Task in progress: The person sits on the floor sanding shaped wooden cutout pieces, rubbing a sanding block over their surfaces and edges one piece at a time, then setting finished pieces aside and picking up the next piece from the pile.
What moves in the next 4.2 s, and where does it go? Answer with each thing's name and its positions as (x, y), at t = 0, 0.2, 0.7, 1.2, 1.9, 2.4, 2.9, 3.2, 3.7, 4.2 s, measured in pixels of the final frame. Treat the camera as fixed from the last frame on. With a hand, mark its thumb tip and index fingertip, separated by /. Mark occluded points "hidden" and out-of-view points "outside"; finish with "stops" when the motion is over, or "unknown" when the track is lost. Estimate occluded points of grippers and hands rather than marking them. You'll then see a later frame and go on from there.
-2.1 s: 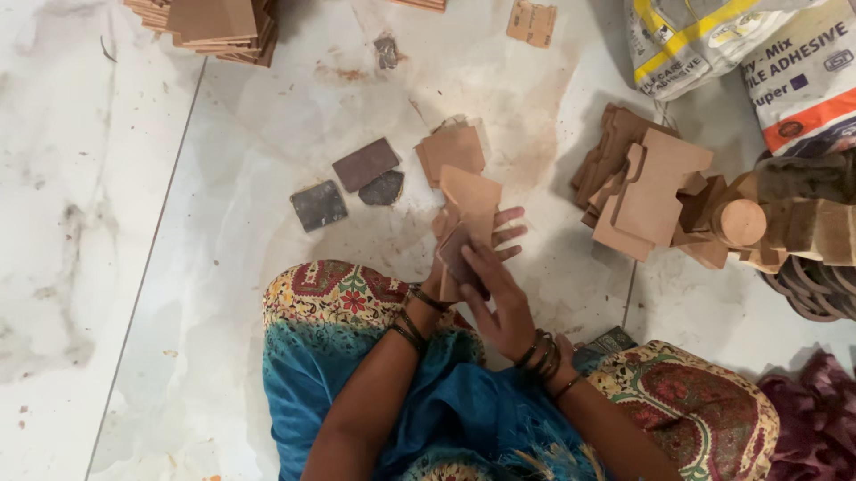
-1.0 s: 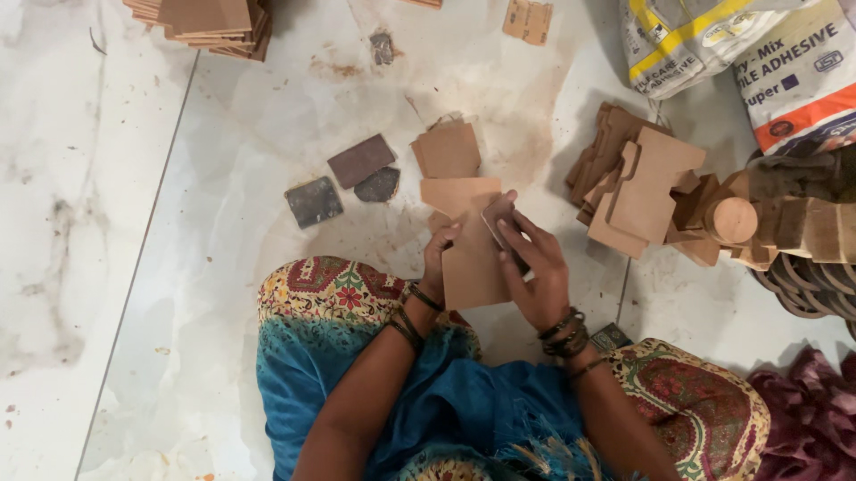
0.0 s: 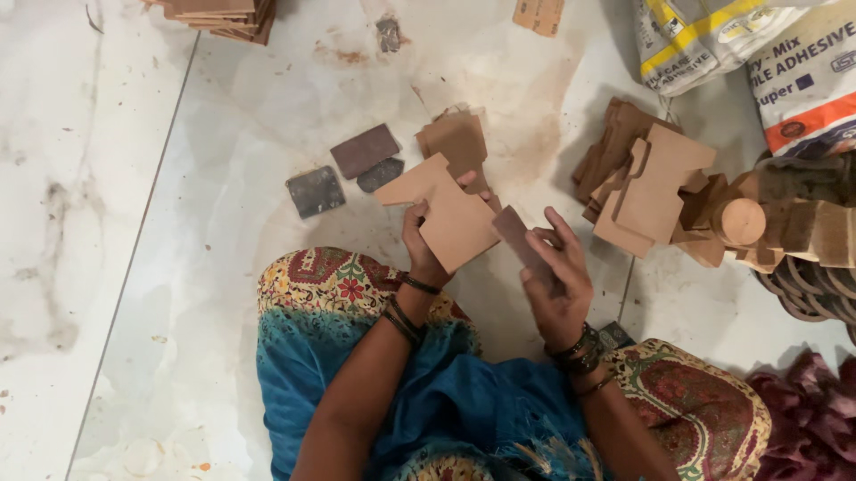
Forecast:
maroon sanding block: (522, 242) (503, 243) (499, 235) (504, 233) (495, 237) (504, 229) (509, 244) (551, 227) (552, 223) (590, 201)
notched wooden cutout: (445, 214) (439, 213) (436, 209) (440, 209) (478, 241) (486, 250) (488, 250) (495, 246) (511, 245) (487, 205)
left hand: (421, 202)/(455, 172) (417, 202)/(461, 177) (413, 201)/(453, 179) (416, 199)/(453, 183) (474, 209)/(495, 209) (483, 222)/(497, 207) (482, 215)/(490, 214) (501, 219)/(489, 218) (527, 262)/(508, 222) (479, 194)/(472, 194)
right hand: (525, 272)/(529, 235) (501, 276)/(497, 244) (501, 272)/(496, 242) (496, 259)/(511, 221) (515, 268)/(509, 239) (520, 263)/(510, 237) (507, 262)/(520, 230) (544, 248)/(566, 219) (552, 238)/(565, 210) (594, 220)/(609, 190)

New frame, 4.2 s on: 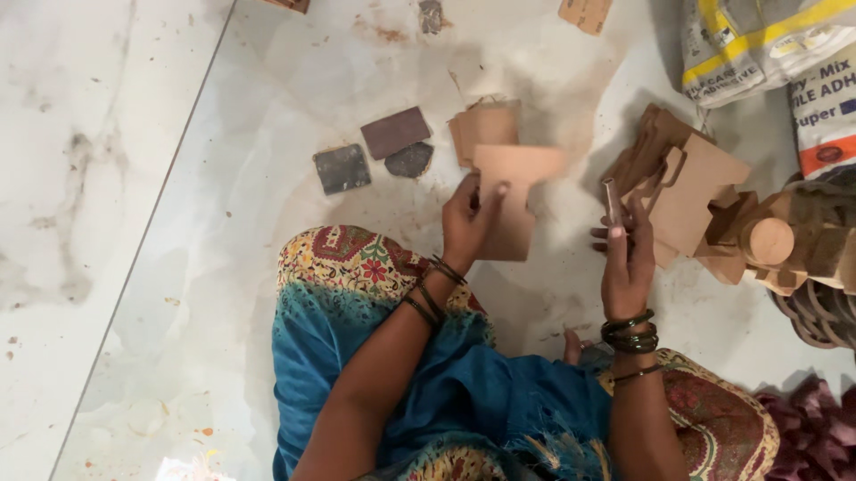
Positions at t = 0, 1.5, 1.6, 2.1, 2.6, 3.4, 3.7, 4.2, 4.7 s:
maroon sanding block: (613, 207) (519, 174) (505, 176) (484, 130) (507, 170) (469, 182) (437, 197) (427, 204) (355, 150)
notched wooden cutout: (511, 200) (690, 186) stops
notched wooden cutout: (488, 127) (463, 143) (460, 139) (432, 103) (434, 166) (423, 241) (386, 243) (346, 254) (296, 154)
maroon cloth: (811, 428) (811, 428) (811, 428) (811, 428) (811, 428) outside (724, 358) (577, 234) (521, 224)
left hand: (502, 188)/(494, 188) (473, 162)/(467, 152) (478, 161)/(472, 151) (441, 154)/(433, 145) (470, 158)/(463, 151) (481, 176)/(472, 162) (447, 185)/(431, 162) (435, 199)/(430, 183) (367, 145)/(351, 127)
right hand: (616, 227)/(633, 197) (487, 189)/(546, 144) (476, 184)/(531, 138) (446, 146)/(501, 84) (501, 181)/(505, 161) (754, 268)/(741, 237) (645, 224)/(647, 207) (571, 231)/(586, 205) (511, 285)/(499, 221)

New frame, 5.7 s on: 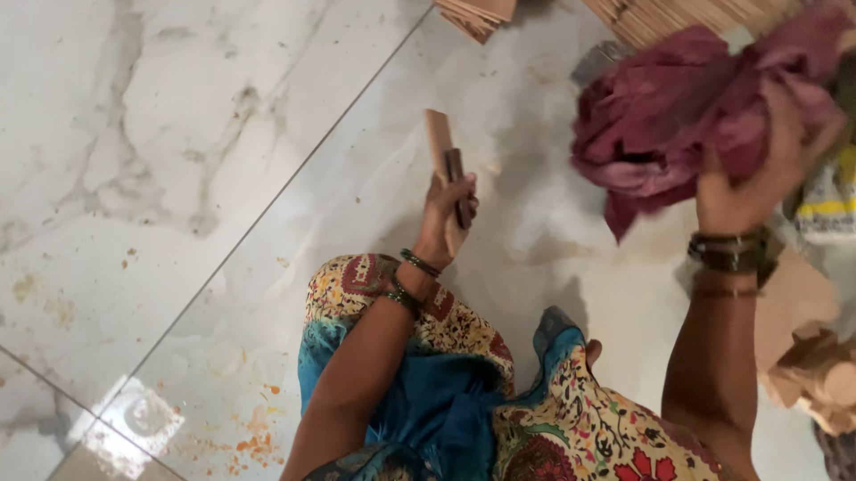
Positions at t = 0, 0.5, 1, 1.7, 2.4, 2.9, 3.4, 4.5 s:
maroon sanding block: (457, 187) (451, 203) (438, 186) (544, 176) hidden hidden hidden (497, 138)
notched wooden cutout: (444, 178) (442, 189) (424, 179) (536, 167) (600, 159) (593, 171) (575, 131) (491, 133)
notched wooden cutout: (678, 114) (729, 82) stops
maroon cloth: (702, 114) (518, 220) (411, 205) (631, 162) (667, 161) (673, 167) (673, 167) (710, 181)
left hand: (472, 181)/(459, 168) (467, 188)/(456, 174) (446, 181)/(444, 157) (565, 171)/(548, 158) (613, 187)/(588, 130) (620, 210)/(614, 161) (588, 166)/(567, 97) (517, 138)/(500, 118)
right hand: (709, 148)/(758, 97) (542, 243)/(579, 178) (456, 204)/(453, 169) (595, 224)/(623, 171) (631, 194)/(653, 176) (629, 276)/(641, 251) (647, 205)/(671, 180) (698, 182)/(694, 171)

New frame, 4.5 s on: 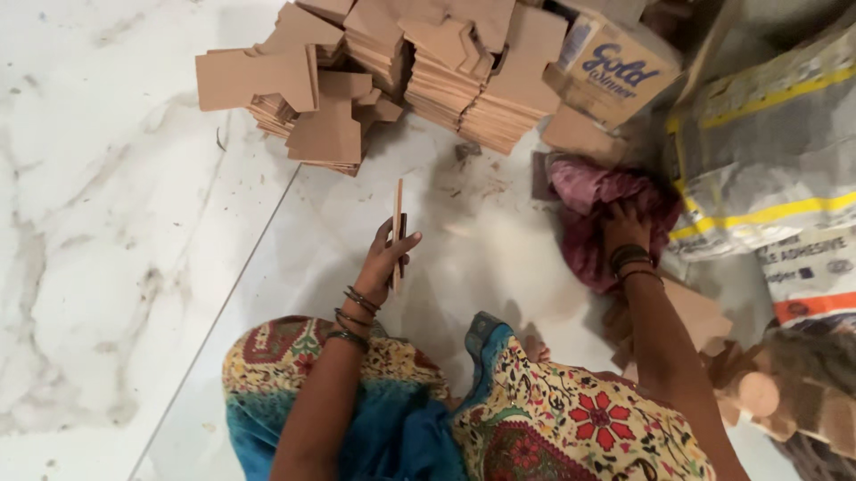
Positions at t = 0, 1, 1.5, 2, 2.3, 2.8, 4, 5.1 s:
maroon sanding block: (404, 238) (462, 224) (443, 242) (420, 251) (414, 259) (507, 208) (455, 224) (538, 219)
notched wooden cutout: (397, 235) (454, 220) (420, 238) (410, 224) (408, 234) (457, 267) (436, 266) (477, 255)
left hand: (417, 236)/(404, 218) (466, 211)/(467, 209) (428, 233)/(457, 231) (386, 225)/(440, 216) (376, 235)/(429, 214) (434, 254)/(449, 248) (416, 252)/(458, 250) (453, 264)/(480, 255)
right hand: (597, 222)/(591, 213) (637, 283)/(638, 253) (442, 257)/(448, 227) (433, 273)/(432, 239) (428, 284)/(422, 252) (505, 229)/(513, 208) (447, 258)/(463, 223) (523, 228)/(532, 201)

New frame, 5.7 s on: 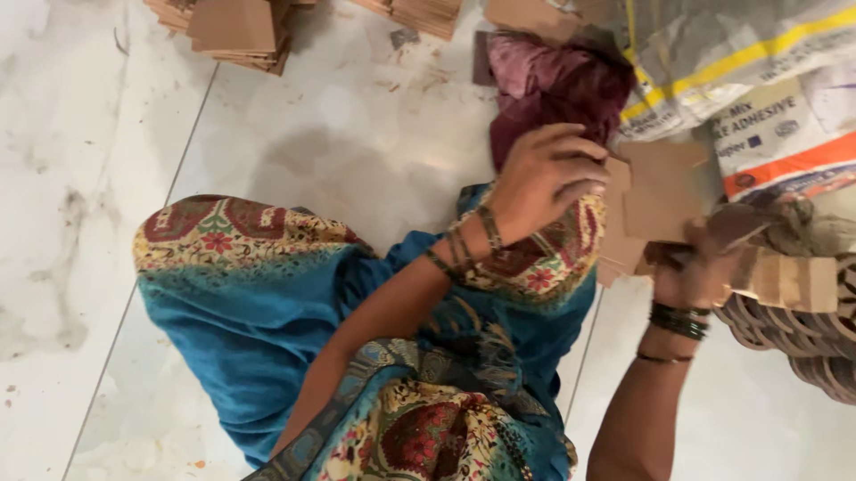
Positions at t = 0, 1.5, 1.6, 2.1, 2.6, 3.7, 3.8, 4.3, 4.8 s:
maroon sanding block: (733, 227) (440, 108) (462, 117) (644, 61) (712, 106) (498, 72) (484, 109) (480, 111) (475, 113)
notched wooden cutout: (665, 190) (621, 203) stops
notched wooden cutout: hidden outside outside outside outside outside (449, 50) (397, 134) (410, 102)
left hand: (594, 184)/(602, 174) (434, 49)/(439, 41) (419, 63)/(424, 55) (438, 83)/(441, 71) (454, 80)/(455, 70) (381, 72)/(384, 63) (390, 76)/(390, 66) (381, 142)/(381, 116) (407, 131)/(417, 99)
right hand: (684, 232)/(708, 219) (434, 108)/(438, 70) (453, 122)/(457, 89) (631, 62)/(663, 7) (693, 96)/(759, 23) (489, 85)/(496, 57) (477, 128)/(482, 94) (439, 170)/(429, 135) (451, 107)/(458, 76)

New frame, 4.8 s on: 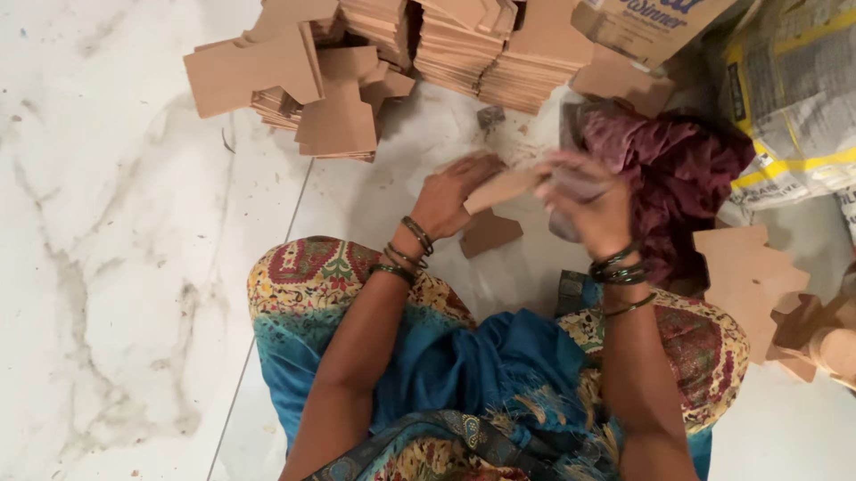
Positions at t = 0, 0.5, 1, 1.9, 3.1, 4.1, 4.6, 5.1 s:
maroon sanding block: (572, 194) (491, 183) (498, 176) (458, 193) (579, 124) (593, 128) (580, 127) (443, 197)
notched wooden cutout: (506, 187) (471, 153) (461, 152) (470, 160) (531, 201) (531, 186) (515, 160) (439, 145)
left hand: (490, 202)/(500, 170) (463, 162)/(482, 159) (450, 160)/(482, 170) (449, 174)/(482, 163) (510, 196)/(549, 198) (509, 193)/(539, 172) (468, 168)/(527, 166) (413, 153)/(454, 137)
right hand: (545, 188)/(553, 156) (503, 199)/(511, 153) (498, 192)/(511, 153) (468, 226)/(474, 182) (563, 161)/(588, 118) (609, 154)/(612, 121) (580, 168)/(604, 125) (456, 238)/(463, 197)

